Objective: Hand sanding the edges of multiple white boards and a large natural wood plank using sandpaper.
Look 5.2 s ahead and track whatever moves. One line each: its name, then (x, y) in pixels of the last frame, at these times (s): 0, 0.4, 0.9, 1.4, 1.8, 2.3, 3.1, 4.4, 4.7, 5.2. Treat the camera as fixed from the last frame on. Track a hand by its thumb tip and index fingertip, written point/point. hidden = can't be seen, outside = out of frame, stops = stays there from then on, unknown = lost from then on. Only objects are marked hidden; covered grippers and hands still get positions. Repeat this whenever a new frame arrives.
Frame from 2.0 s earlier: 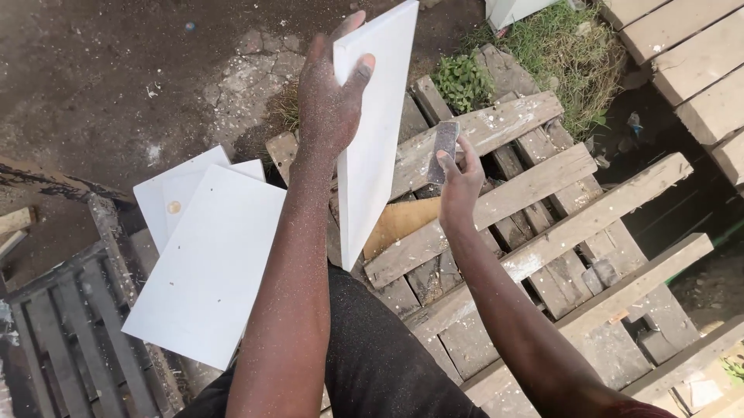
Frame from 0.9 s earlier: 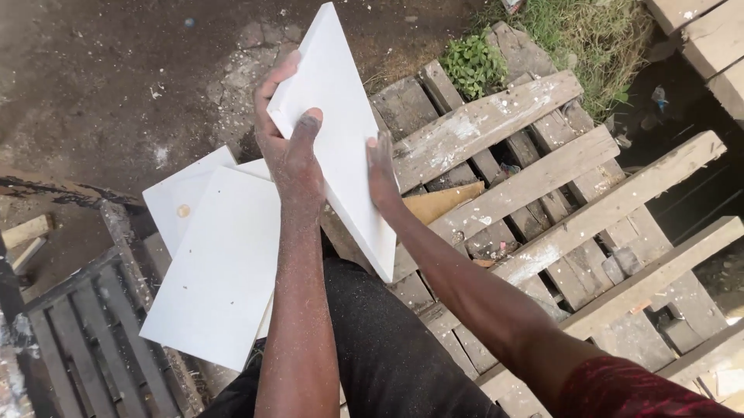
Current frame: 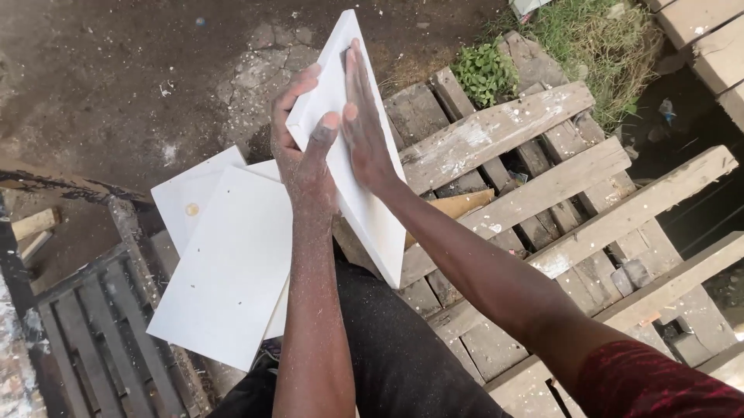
white board with two round holes: (352, 157) (356, 159) (352, 139) (349, 147) (359, 160) (348, 149) (352, 169) (341, 156) (337, 156) (345, 164)
folded gray sandpaper: (350, 67) (337, 88) (399, 163) (407, 217) (405, 171) (374, 138) (354, 47) (385, 213) (376, 208) (435, 191)
left hand: (331, 117)/(313, 84) (332, 132)/(317, 102) (325, 129)/(306, 92) (318, 132)/(294, 86) (354, 140)/(333, 89) (287, 124)/(320, 81) (338, 158)/(309, 104) (295, 156)/(267, 115) (294, 130)/(267, 97) (350, 141)/(278, 118)
right hand: (366, 130)/(373, 90) (364, 78)/(368, 13) (382, 173)/(393, 148) (398, 209)/(408, 202) (402, 162)/(384, 163) (376, 176)/(381, 122) (363, 84)/(356, 35) (374, 263)/(380, 212) (371, 262)/(377, 207) (448, 221)/(439, 189)

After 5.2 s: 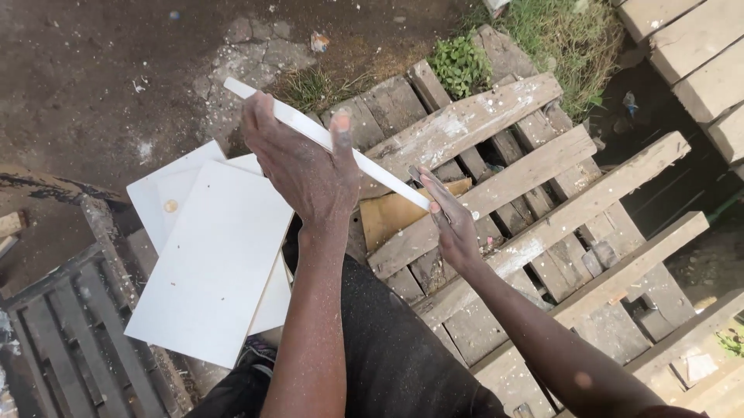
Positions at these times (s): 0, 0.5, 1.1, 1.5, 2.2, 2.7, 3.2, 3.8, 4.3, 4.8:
white board with two round holes: (331, 143) (399, 143) (386, 145) (349, 163) (388, 140) (404, 135) (433, 106) (429, 112) (444, 97) (447, 105)
folded gray sandpaper: (417, 176) (469, 135) (519, 206) (419, 184) (392, 74) (442, 64) (474, 34) (436, 35) (478, 22) (446, 40)
left hand: (336, 119)/(266, 97) (424, 139)/(388, 98) (354, 124)/(296, 115) (297, 158)/(251, 166) (303, 193)/(229, 166) (377, 145)/(364, 124) (425, 110)/(407, 92) (435, 88)/(413, 75) (453, 80)/(421, 61) (449, 84)/(433, 71)
right hand: (430, 204)/(421, 176) (464, 170)/(470, 131) (523, 219)/(520, 200) (420, 180)/(418, 171) (391, 121)/(382, 101) (457, 108)/(439, 68) (486, 83)/(475, 39) (472, 82)/(435, 40) (495, 79)/(479, 23) (481, 83)/(451, 43)

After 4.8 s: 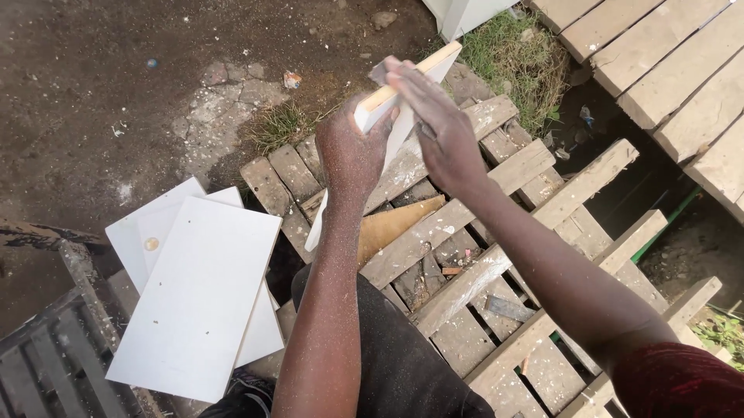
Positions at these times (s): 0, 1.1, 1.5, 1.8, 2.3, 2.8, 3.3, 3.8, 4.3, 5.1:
white board with two round holes: (395, 128) (393, 127) (396, 159) (393, 152) (408, 143) (408, 151) (406, 139) (385, 135) (375, 126) (337, 138)
folded gray sandpaper: (382, 73) (467, 26) (370, 114) (364, 108) (455, 76) (397, 93) (493, 84) (456, 73) (437, 5) (306, 87)
left hand: (394, 109)/(379, 99) (385, 127)/(368, 114) (403, 137)/(390, 127) (393, 135)/(388, 131) (406, 132)/(395, 119) (417, 129)/(403, 120) (401, 134)/(379, 123) (374, 125)/(338, 151) (374, 106)/(359, 119) (310, 122)/(307, 84)
right hand: (419, 106)/(386, 76) (495, 55)/(468, 24) (421, 131)/(386, 106) (407, 149)/(369, 119) (420, 124)/(388, 95) (421, 134)/(396, 102) (509, 105)/(487, 81) (463, 97)/(450, 53) (418, 35)/outside (338, 153)/(326, 77)

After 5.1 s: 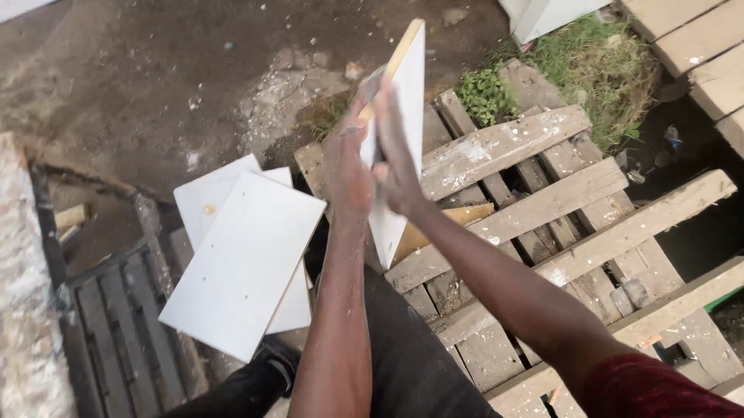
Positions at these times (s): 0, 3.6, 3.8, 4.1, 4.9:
white board with two round holes: (393, 139) (219, 243) stops
folded gray sandpaper: (372, 87) (211, 264) (9, 258) (75, 111) outside
right hand: (392, 157)/(392, 78) (222, 260)/(231, 260) (12, 249)/(41, 255) (91, 96)/(85, 113) outside

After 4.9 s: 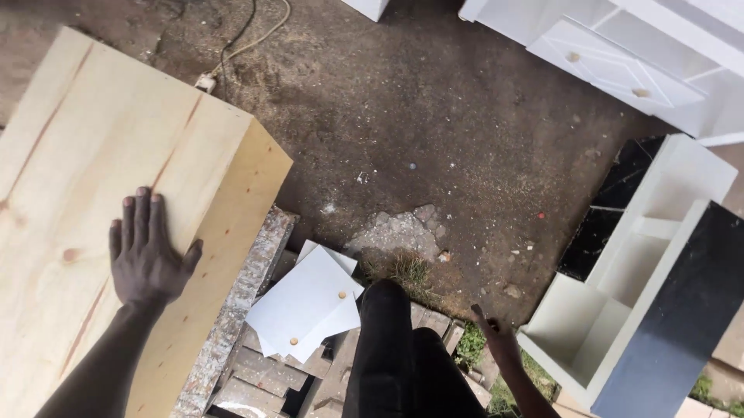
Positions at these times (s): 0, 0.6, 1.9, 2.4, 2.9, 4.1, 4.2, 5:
folded gray sandpaper: (479, 315) (447, 143) (32, 85) (59, 76) (114, 68) (270, 182) (232, 140) (158, 68)
large natural wood plank cabinet: (122, 232) (122, 232) (82, 297) (100, 257) (86, 245) (211, 381) (222, 398) (195, 409)
left hand: (196, 240)/(150, 194) (187, 222)/(144, 181) (201, 165)/(237, 204) (201, 164)/(242, 205) (221, 191)/(249, 237) (434, 303)/(429, 279) (440, 337)/(440, 313) (274, 386)/(298, 361)
right hand: (474, 317)/(483, 331) (433, 149)/(433, 151) (27, 97)/(67, 92) (65, 90)/(93, 77) (113, 82)/(136, 68) (280, 195)/(299, 196) (239, 153)/(259, 154) (158, 80)/(182, 97)

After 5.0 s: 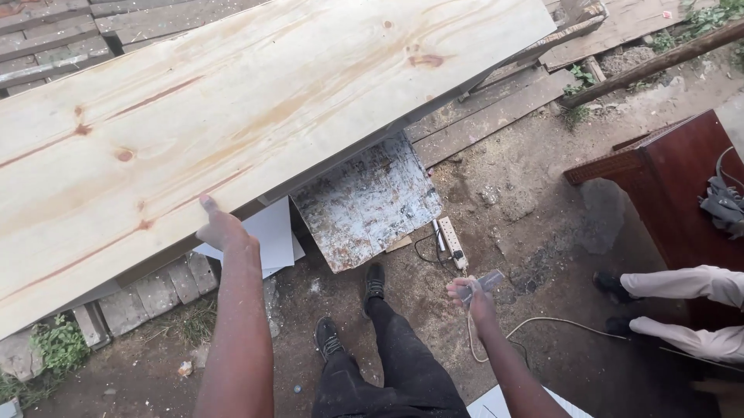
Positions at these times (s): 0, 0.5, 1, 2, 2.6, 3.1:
folded gray sandpaper: (480, 286) (490, 46) (458, 43) (492, 89) (487, 16) (476, 20)
large natural wood plank cabinet: (238, 122) (274, 106) (277, 96) (254, 94) (279, 103) (285, 91)
left hand: (204, 201)/(207, 223) (198, 190)/(213, 224) (194, 201)/(209, 250) (144, 134)/(160, 169) (227, 171)/(243, 216) (222, 176)/(223, 234)
right hand: (474, 281)/(456, 282) (477, 48)/(492, 38) (459, 40)/(467, 31) (483, 103)/(499, 87) (484, 25)/(487, 10) (479, 23)/(478, 14)

